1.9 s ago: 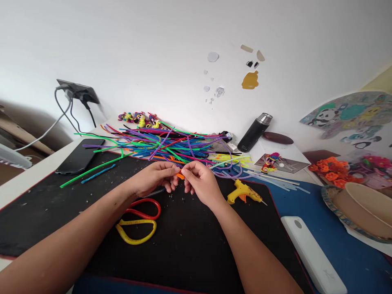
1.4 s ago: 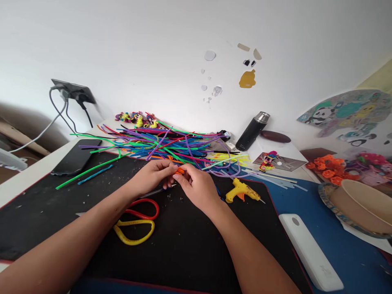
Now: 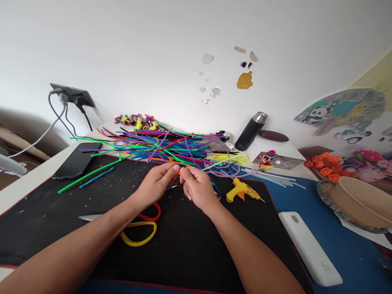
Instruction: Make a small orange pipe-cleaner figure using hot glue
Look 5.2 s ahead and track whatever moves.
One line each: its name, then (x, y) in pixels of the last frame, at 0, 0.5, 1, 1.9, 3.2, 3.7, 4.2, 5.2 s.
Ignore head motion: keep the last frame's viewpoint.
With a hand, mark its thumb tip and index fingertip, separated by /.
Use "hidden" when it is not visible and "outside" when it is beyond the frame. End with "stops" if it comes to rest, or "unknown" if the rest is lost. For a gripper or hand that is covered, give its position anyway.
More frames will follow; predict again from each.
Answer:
left hand: (182, 166)/(176, 180) (180, 168)/(174, 182) (182, 165)/(170, 182) (180, 174)/(178, 179) (181, 166)/(176, 181) (181, 166)/(175, 179) (181, 164)/(175, 179) (179, 173)/(181, 178)
right hand: (181, 166)/(183, 182) (181, 165)/(184, 184) (181, 165)/(185, 184) (182, 164)/(186, 185) (185, 162)/(188, 183) (185, 163)/(188, 183) (187, 162)/(188, 183) (193, 161)/(186, 181)

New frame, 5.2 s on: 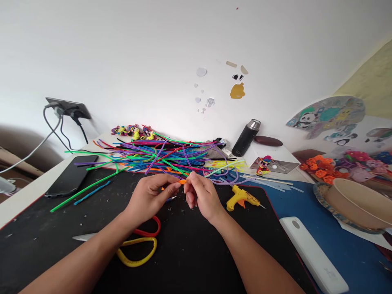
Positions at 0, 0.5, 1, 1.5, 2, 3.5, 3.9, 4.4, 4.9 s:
folded orange pipe-cleaner piece: (183, 181) (172, 171) (164, 162) (165, 175) hidden hidden (167, 193) stops
folded orange pipe-cleaner piece: hidden hidden (169, 179) (169, 179) (169, 179) (174, 192) stops
folded orange pipe-cleaner piece: hidden hidden (168, 186) (168, 186) (169, 187) (174, 196) stops
bunch of multicolored pipe cleaners: (159, 154) (159, 154) (159, 154) (159, 154) (159, 154) (159, 154) (159, 154) (161, 155) (164, 140)
left hand: (179, 185)/(181, 190) (181, 186)/(181, 194) (170, 169)/(167, 169) (163, 178)/(159, 179) (168, 187)/(166, 187) (166, 188)/(166, 186) (172, 192)/(173, 192) (166, 168)/(174, 155) (171, 140)/(168, 140)
right hand: (192, 172)/(186, 192) (182, 179)/(187, 195) (190, 174)/(187, 190) (198, 170)/(193, 187) (196, 170)/(191, 187) (190, 173)/(189, 189) (197, 168)/(195, 184) (193, 170)/(192, 186) (192, 171)/(191, 187)

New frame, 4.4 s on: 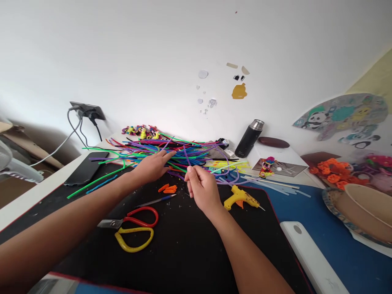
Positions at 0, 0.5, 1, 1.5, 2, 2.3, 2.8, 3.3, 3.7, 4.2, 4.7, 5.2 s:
folded orange pipe-cleaner piece: hidden (170, 165) (170, 165) (173, 161) (164, 178) (163, 184) stops
long orange pipe cleaner: hidden (178, 167) (178, 167) (178, 167) (178, 167) (178, 167) (178, 166) (176, 145) (186, 170) (178, 169) (183, 162) (184, 161)
bunch of multicolored pipe cleaners: (163, 153) (167, 139) (166, 150) stops
left hand: (168, 165)/(176, 154) (174, 140)/(171, 139) (167, 162)/(172, 165) (172, 161)/(172, 162) (163, 178)/(161, 180) (163, 176)/(166, 176) (172, 166)/(174, 169) (175, 147)/(174, 148) (182, 170)/(184, 173) (179, 166)/(177, 171) (172, 153)/(177, 156) (173, 154)/(174, 157)
right hand: (188, 167)/(188, 182) (188, 168)/(187, 183) (188, 168)/(187, 183) (188, 167)/(187, 182) (183, 171)/(183, 187) (180, 174)/(182, 189) (177, 178)/(183, 192) (174, 180)/(177, 193) (181, 171)/(183, 180) (190, 165)/(186, 177) (211, 155)/(200, 164) (200, 158)/(193, 166)

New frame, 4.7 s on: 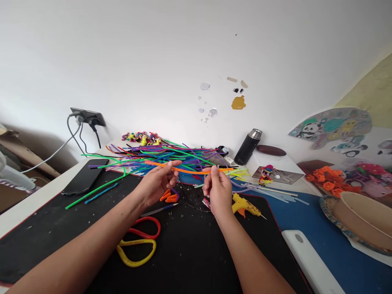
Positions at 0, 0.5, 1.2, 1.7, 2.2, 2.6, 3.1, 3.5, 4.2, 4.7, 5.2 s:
long orange pipe cleaner: (190, 172) (192, 171) (195, 180) (185, 181) (180, 178) (181, 179) (176, 170) (176, 169) (178, 172) stops
left hand: (177, 162)/(181, 164) (177, 163)/(178, 166) (188, 176)/(187, 180) (185, 174)/(185, 176) (185, 173)/(186, 174) (185, 177)/(184, 176) (178, 166)/(175, 169) (173, 162)/(169, 164) (177, 166)/(173, 168) stops
right hand: (215, 164)/(203, 172) (205, 168)/(197, 174) (203, 168)/(195, 179) (183, 179)/(181, 200) (176, 187)/(178, 209) (173, 190)/(175, 211) (186, 177)/(183, 188) (190, 176)/(190, 173) (184, 184)/(185, 182) (185, 184)/(187, 186) (186, 183)/(186, 190)

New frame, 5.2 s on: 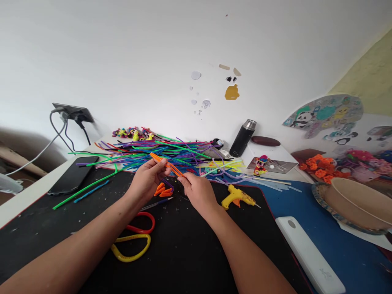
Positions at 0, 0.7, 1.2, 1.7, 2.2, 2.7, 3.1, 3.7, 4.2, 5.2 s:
left hand: (169, 160)/(165, 162) (166, 158)/(165, 158) (159, 155)/(160, 158) (158, 155)/(156, 157) (158, 155)/(153, 157) (156, 153)/(156, 158) (157, 151)/(160, 155) (161, 153)/(163, 159) (162, 154)/(165, 160) (170, 161)/(170, 164)
right hand: (179, 177)/(180, 184) (178, 178)/(178, 189) (177, 180)/(175, 189) (175, 180)/(173, 188) (183, 168)/(178, 179) (182, 169)/(180, 179) (182, 170)/(182, 183) (186, 168)/(189, 186) (189, 166)/(190, 184) (187, 164)/(189, 182)

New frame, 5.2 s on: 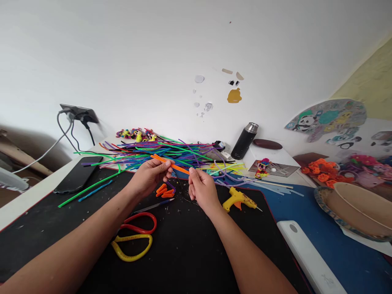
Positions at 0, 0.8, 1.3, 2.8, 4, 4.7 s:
long orange pipe cleaner: (173, 166) (180, 172) (181, 178) (176, 173) stops
left hand: (173, 163)/(173, 166) (179, 169)/(176, 175) (187, 181)/(181, 187) (185, 182)/(182, 172) (181, 167)/(175, 172) (180, 168)/(175, 173)
right hand: (190, 166)/(191, 184) (186, 169)/(186, 175) (184, 170)/(187, 178) (179, 175)/(183, 182) (181, 173)/(180, 182) (184, 170)/(180, 183)

